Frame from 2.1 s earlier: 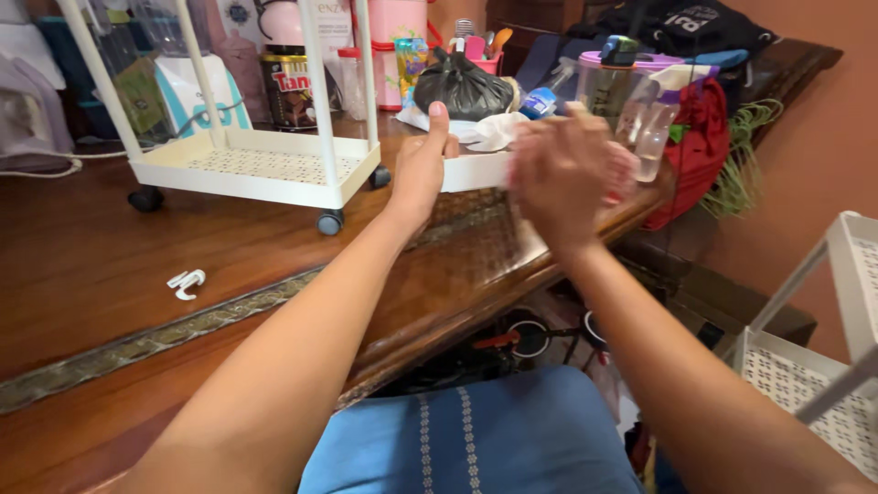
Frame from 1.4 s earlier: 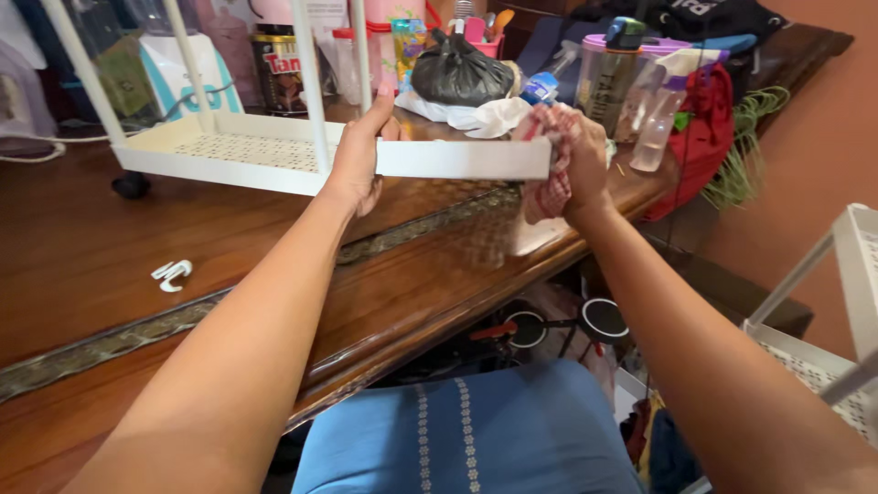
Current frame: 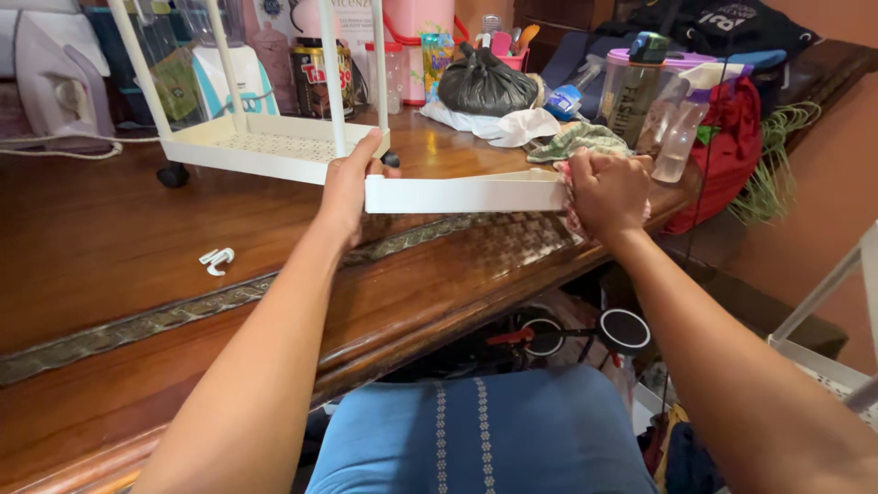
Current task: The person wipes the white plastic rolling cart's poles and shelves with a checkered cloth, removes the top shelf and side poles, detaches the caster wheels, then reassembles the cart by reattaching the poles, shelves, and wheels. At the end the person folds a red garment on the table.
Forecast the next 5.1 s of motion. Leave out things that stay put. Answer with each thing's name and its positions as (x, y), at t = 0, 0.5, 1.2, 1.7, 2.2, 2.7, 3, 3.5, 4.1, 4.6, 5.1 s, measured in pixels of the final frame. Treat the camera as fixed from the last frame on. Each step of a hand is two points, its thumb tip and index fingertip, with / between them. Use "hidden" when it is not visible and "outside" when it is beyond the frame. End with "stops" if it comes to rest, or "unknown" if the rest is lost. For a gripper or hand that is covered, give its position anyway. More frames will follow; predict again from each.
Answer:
white perforated shelf tray: (466, 192) (478, 177) (489, 194) (490, 190) (485, 193) (476, 177) (462, 174) (443, 165) (460, 188) (457, 180) (453, 183)
red and white checkered cloth: (571, 203) (589, 193) (588, 198) (523, 235) (597, 223) (578, 198) (508, 200) (586, 146) (495, 294) (511, 279) (541, 264)
left hand: (374, 129)/(365, 178) (551, 186)/(529, 171) (493, 156)/(462, 202) (466, 144)/(452, 184) (454, 143)/(443, 183) (481, 140)/(460, 192) (464, 141)/(433, 187) (400, 122)/(383, 178) (446, 156)/(433, 193) (401, 134)/(396, 187) (414, 139)/(392, 188)
right hand: (579, 148)/(578, 171) (598, 126)/(595, 148) (624, 164)/(613, 156) (510, 206)/(526, 210) (517, 204)/(526, 221) (486, 159)/(498, 191) (505, 137)/(511, 172) (640, 104)/(616, 98) (493, 142)/(493, 186) (494, 152)/(501, 126) (554, 138)/(555, 118)

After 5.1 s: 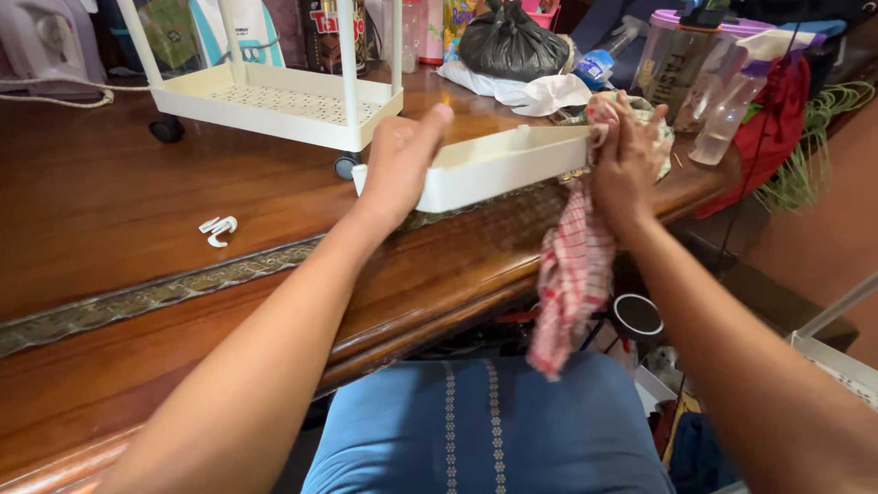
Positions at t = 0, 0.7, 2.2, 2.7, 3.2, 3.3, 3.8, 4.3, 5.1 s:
white perforated shelf tray: (487, 165) (500, 179) (483, 190) (481, 191) (484, 192) (484, 192) (497, 187) (496, 189) (507, 116)
red and white checkered cloth: (573, 261) (534, 256) (563, 227) (579, 221) (591, 220) (596, 221) (547, 257) (583, 240) (605, 124)
left hand: (445, 110)/(415, 167) (394, 157)/(371, 138) (398, 184)/(385, 159) (399, 185)/(384, 159) (396, 184)/(382, 162) (396, 184)/(385, 165) (395, 184)/(384, 169) (395, 185)/(384, 171) (406, 61)/(399, 114)
right hand: (605, 118)/(606, 94) (439, 210)/(419, 210) (468, 174)/(459, 158) (494, 169)/(492, 161) (520, 165)/(525, 151) (535, 169)/(538, 156) (507, 184)/(519, 214) (552, 223)/(565, 183) (638, 17)/(641, 40)

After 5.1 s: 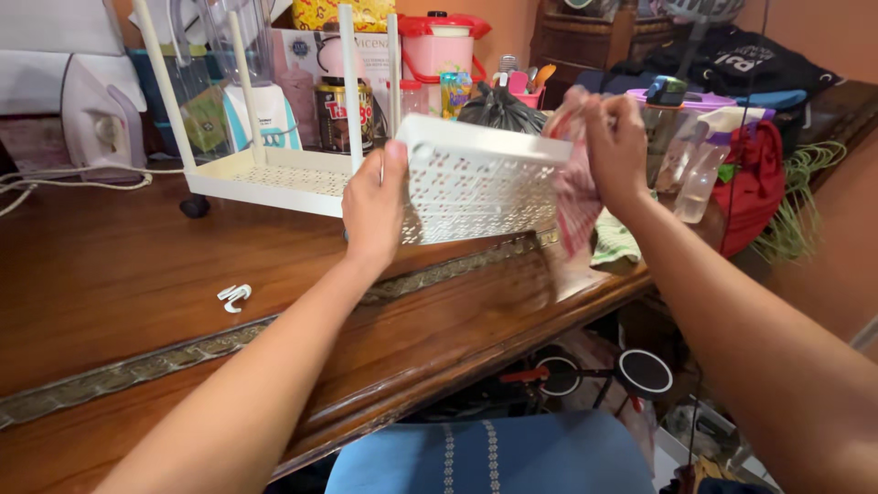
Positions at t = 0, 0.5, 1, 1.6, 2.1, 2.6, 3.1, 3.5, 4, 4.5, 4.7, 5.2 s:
white perforated shelf tray: (487, 182) (513, 197) (493, 221) (478, 217) (465, 226) (467, 230) (465, 229) (450, 214) (430, 184) (472, 191) (450, 129) (295, 1)
red and white checkered cloth: (576, 185) (445, 235) (419, 259) (437, 264) (535, 208) (523, 248) (546, 242) (573, 274) (547, 283) stops
left hand: (397, 144)/(394, 184) (395, 165)/(415, 164) (366, 198)/(391, 199) (350, 198)/(384, 201) (354, 198)/(384, 204) (355, 208)/(390, 215) (353, 204)/(385, 210) (330, 185)/(366, 186) (397, 163)/(399, 154) (405, 228)/(379, 176) (340, 172)/(278, 97) (151, 4)/(195, 15)
right hand: (592, 99)/(599, 116) (433, 202)/(435, 159) (413, 234)/(408, 197) (417, 255)/(405, 215) (564, 149)/(565, 154) (528, 214)/(533, 190) (517, 186)/(512, 173) (580, 213)/(594, 229) (548, 110)/(495, 144) (589, 159)/(556, 171) (599, 133)/(559, 128) (452, 16)/(454, 23)

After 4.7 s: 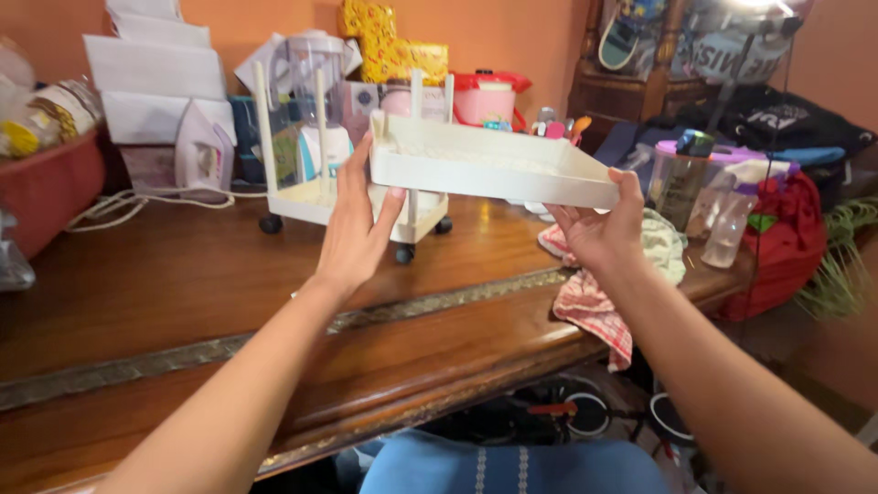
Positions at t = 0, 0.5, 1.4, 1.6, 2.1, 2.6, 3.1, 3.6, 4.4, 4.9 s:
white perforated shelf tray: (491, 162) (379, 67) (334, 46) (335, 34) (390, 54) (407, 16) (305, 62) (197, 65) (285, 123) (312, 116)
white wheeled cart base with poles: (343, 199) (343, 199) (343, 199) (343, 199) (373, 206) (384, 208) (440, 180) (402, 186) (420, 206) (429, 223)
left hand: (405, 190)/(365, 134) (277, 69)/(303, 76) (360, 29)/(381, 55) (370, 27)/(374, 47) (363, 27)/(377, 58) (361, 21)/(372, 46) (303, 86)/(302, 103) (225, 101)/(216, 120) (358, 179)/(358, 171) (394, 204)/(380, 185)
right hand: (618, 169)/(583, 166) (497, 77)/(498, 83) (411, 30)/(403, 29) (403, 32)/(396, 20) (434, 90)/(466, 69) (445, 185)/(450, 188) (491, 140)/(489, 134) (446, 147)/(442, 135) (459, 154)/(444, 154) (434, 173)/(433, 165)

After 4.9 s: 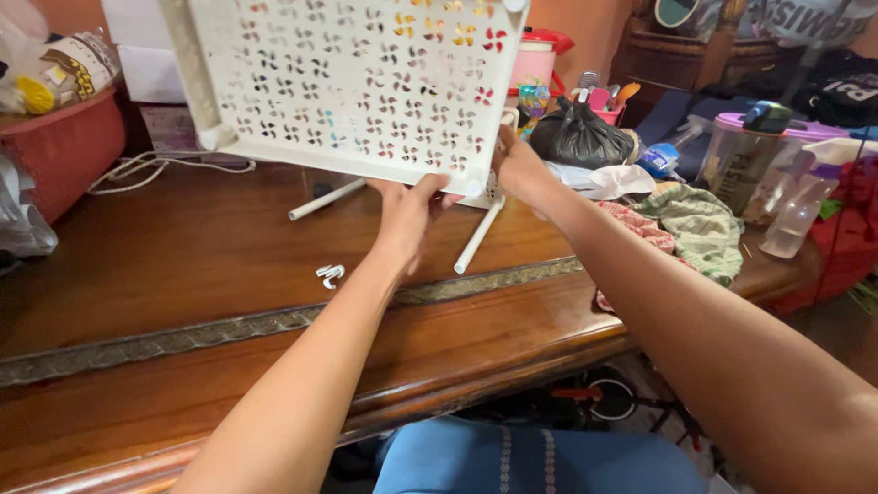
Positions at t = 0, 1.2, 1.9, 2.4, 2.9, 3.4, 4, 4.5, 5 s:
white perforated shelf tray: (357, 75) (375, 194) (378, 188) (381, 183) (375, 179) (373, 176) (363, 176) (380, 173) (378, 140)
white wheeled cart base with poles: (473, 199) (468, 136) (464, 120) (469, 113) (455, 108) (444, 108) (431, 107) (442, 116) (490, 134)
left hand: (441, 178)/(426, 155) (451, 121)/(433, 95) (480, 164)/(465, 138) (489, 159)/(469, 135) (487, 146)/(466, 102) (476, 124)/(464, 97) (472, 125)/(453, 94) (493, 223)/(463, 209) (471, 179)/(459, 178)
right hand: (484, 144)/(481, 135) (477, 195)/(485, 179) (493, 130)/(478, 136) (493, 131)/(471, 145) (493, 118)/(470, 141) (478, 118)/(473, 130) (471, 119)/(457, 126) (483, 213)/(477, 215) (469, 218)/(457, 217)

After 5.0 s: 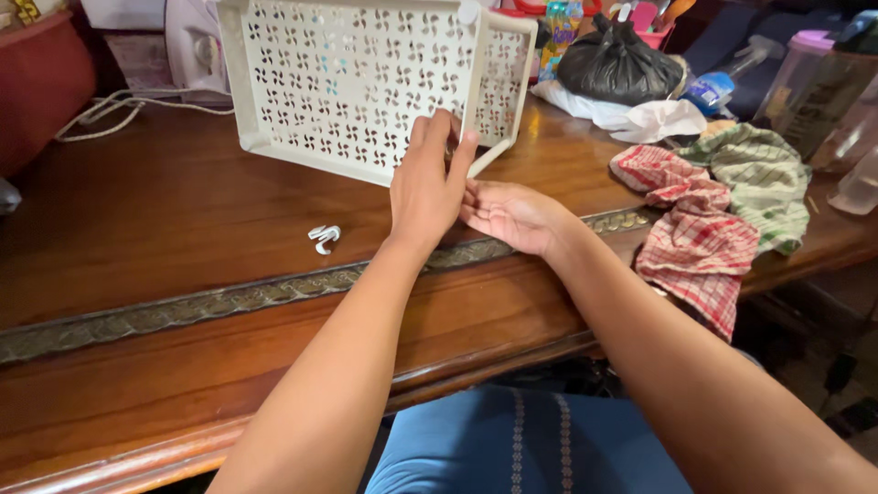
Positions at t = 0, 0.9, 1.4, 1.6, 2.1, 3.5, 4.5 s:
white perforated shelf tray: (354, 85) (365, 84) (342, 101) (345, 100) (352, 114) (407, 137) (554, 150)
white wheeled cart base with poles: (497, 75) (513, 82) (497, 70) (499, 71) (508, 67) (430, 48) (450, 69)
left hand: (470, 137)/(456, 135) (482, 135)/(465, 141) (467, 126)/(452, 138) (467, 126)/(452, 138) (485, 146)/(469, 151) (293, 128)/(303, 146) (420, 43)/(445, 68)
right hand: (470, 181)/(456, 179) (474, 182)/(454, 195) (478, 190)/(465, 187) (486, 176)/(467, 186) (484, 165)/(477, 193) (523, 174)/(514, 192) (490, 106)/(507, 70)

